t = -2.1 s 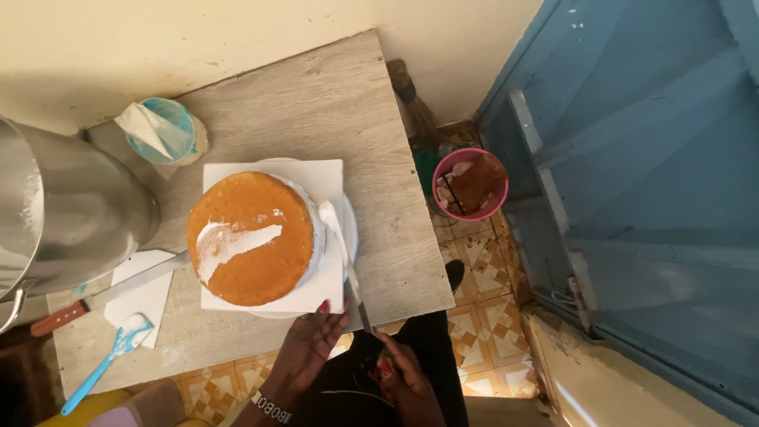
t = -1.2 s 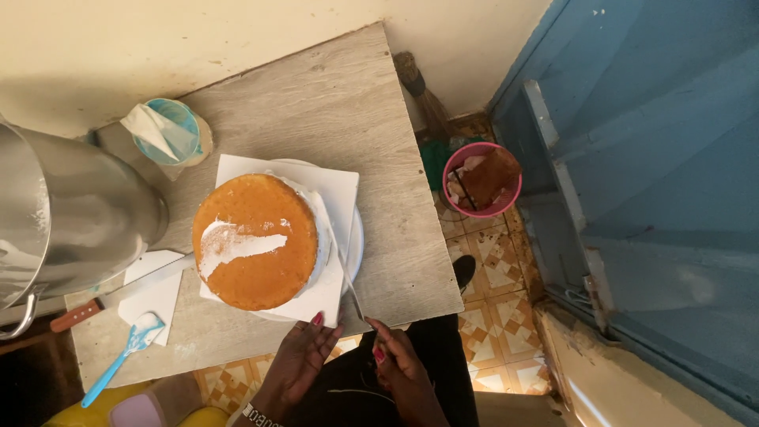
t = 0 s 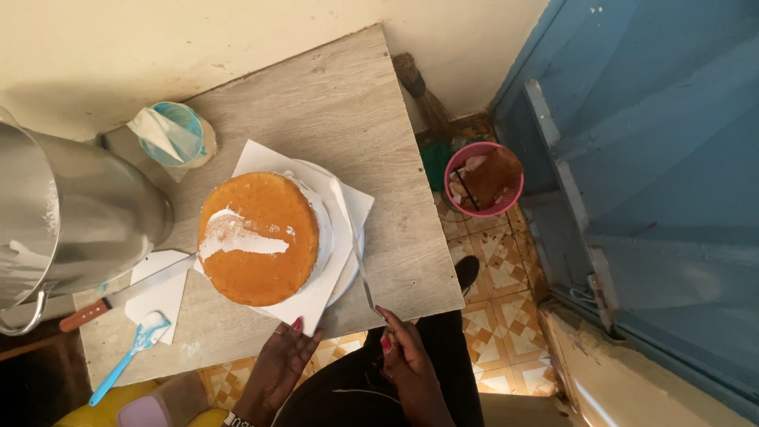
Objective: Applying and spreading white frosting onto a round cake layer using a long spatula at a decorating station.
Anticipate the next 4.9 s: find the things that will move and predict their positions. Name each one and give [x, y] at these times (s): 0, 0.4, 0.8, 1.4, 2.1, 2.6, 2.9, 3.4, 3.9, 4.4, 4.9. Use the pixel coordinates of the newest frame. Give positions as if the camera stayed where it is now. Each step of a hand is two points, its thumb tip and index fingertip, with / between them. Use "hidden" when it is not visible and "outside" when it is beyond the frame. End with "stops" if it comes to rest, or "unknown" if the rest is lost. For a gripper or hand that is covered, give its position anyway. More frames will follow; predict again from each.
long metal icing spatula: [361, 263] [340, 271] [350, 266] [356, 263] [358, 267] [357, 267] [354, 267] [352, 263] [355, 262] [358, 265] [347, 274]
left hand: [298, 325]/[286, 335] [299, 324]/[286, 336] [285, 324]/[278, 334] [265, 321]/[268, 310] [250, 314]/[258, 303] [235, 309]/[249, 307] [242, 317]/[241, 311] [248, 310]/[251, 301] [246, 311]/[248, 306] [240, 304]/[243, 298] [248, 303]/[250, 299]
right hand: [388, 343]/[379, 308] [377, 350]/[362, 312] [380, 341]/[369, 306] [387, 340]/[375, 304] [386, 343]/[377, 312] [391, 349]/[379, 316] [383, 347]/[371, 313] [382, 339]/[373, 305] [386, 341]/[377, 307] [390, 349]/[379, 314] [389, 356]/[379, 324]

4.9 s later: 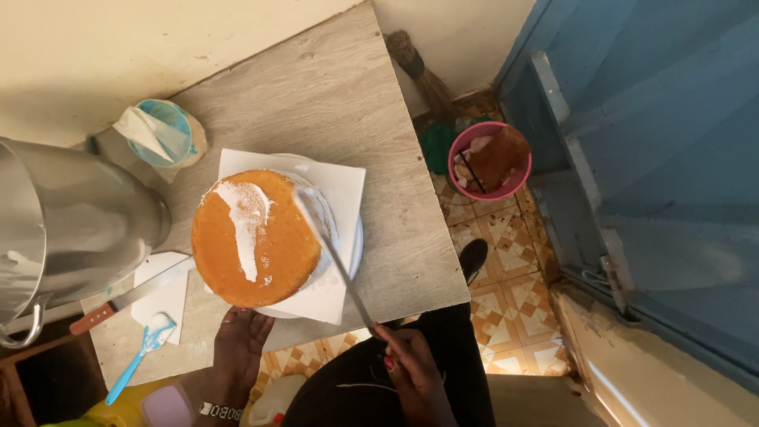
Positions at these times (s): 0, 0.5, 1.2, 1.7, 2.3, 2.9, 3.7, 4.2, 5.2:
long metal icing spatula: [344, 275] [351, 258] [352, 271] [350, 269] [351, 271] [350, 261] [349, 272] [348, 274] [335, 279]
left hand: [248, 306]/[250, 301] [246, 304]/[248, 300] [265, 312]/[270, 306] [260, 311]/[267, 303] [245, 314]/[250, 307] [241, 311]/[240, 305] [250, 315]/[249, 308] [271, 325]/[268, 320] [266, 332]/[272, 320]
right hand: [391, 359]/[379, 326] [396, 333]/[380, 300] [391, 356]/[379, 318] [388, 350]/[376, 313] [385, 349]/[374, 311] [393, 332]/[378, 299] [382, 350]/[372, 313] [377, 351]/[368, 315] [368, 366]/[360, 323]

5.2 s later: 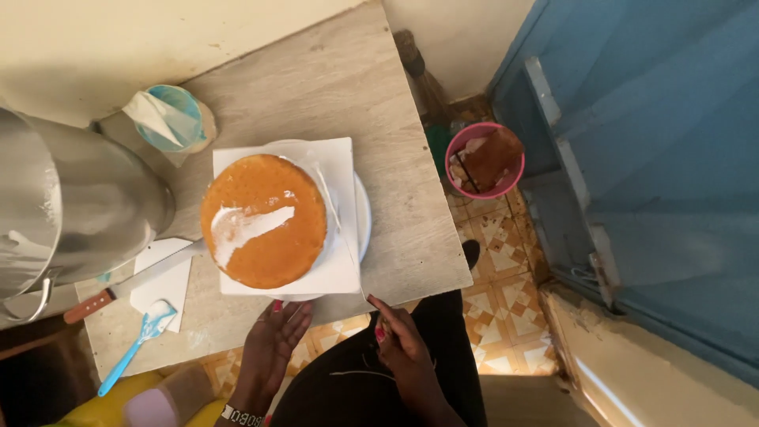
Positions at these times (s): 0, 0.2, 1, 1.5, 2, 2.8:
long metal icing spatula: [349, 254] [360, 259] [333, 292] [198, 329] outside [40, 306]
large steel pot of frosting: [71, 199] [71, 199] [71, 199] [71, 199] [56, 193] [80, 205]
left hand: [278, 307]/[282, 298] [242, 313]/[229, 307] [263, 342]/[270, 315] [142, 310]/[151, 311] [5, 339]/[28, 326] [36, 359]/[57, 351]
right hand: [382, 336]/[372, 297] [381, 336]/[376, 300] [345, 361]/[351, 321] [268, 419]/[254, 378] outside [43, 312]/[69, 296]

